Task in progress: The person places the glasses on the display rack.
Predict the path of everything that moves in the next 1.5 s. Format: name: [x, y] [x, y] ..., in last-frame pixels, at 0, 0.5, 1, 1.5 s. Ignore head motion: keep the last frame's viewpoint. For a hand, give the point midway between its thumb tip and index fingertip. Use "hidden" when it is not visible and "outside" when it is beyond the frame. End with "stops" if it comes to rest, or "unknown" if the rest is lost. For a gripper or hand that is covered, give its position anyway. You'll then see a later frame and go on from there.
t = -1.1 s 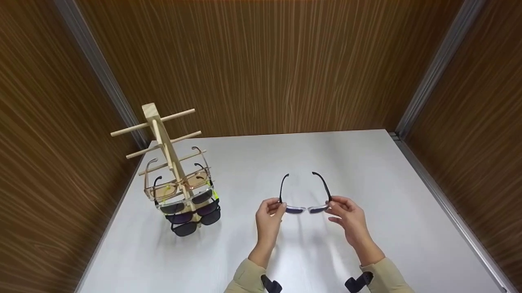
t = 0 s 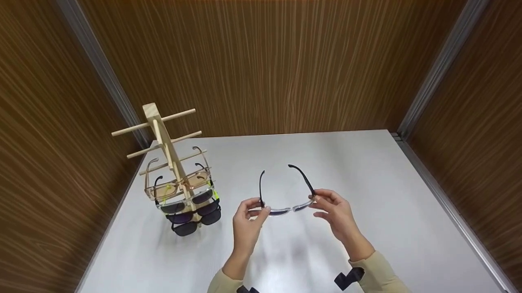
silver-framed sunglasses with black arms: [291, 209] [283, 211] [270, 208] [258, 208]
left hand: [269, 201] [259, 205] [244, 204] [228, 206]
right hand: [318, 193] [310, 192] [297, 188] [285, 186]

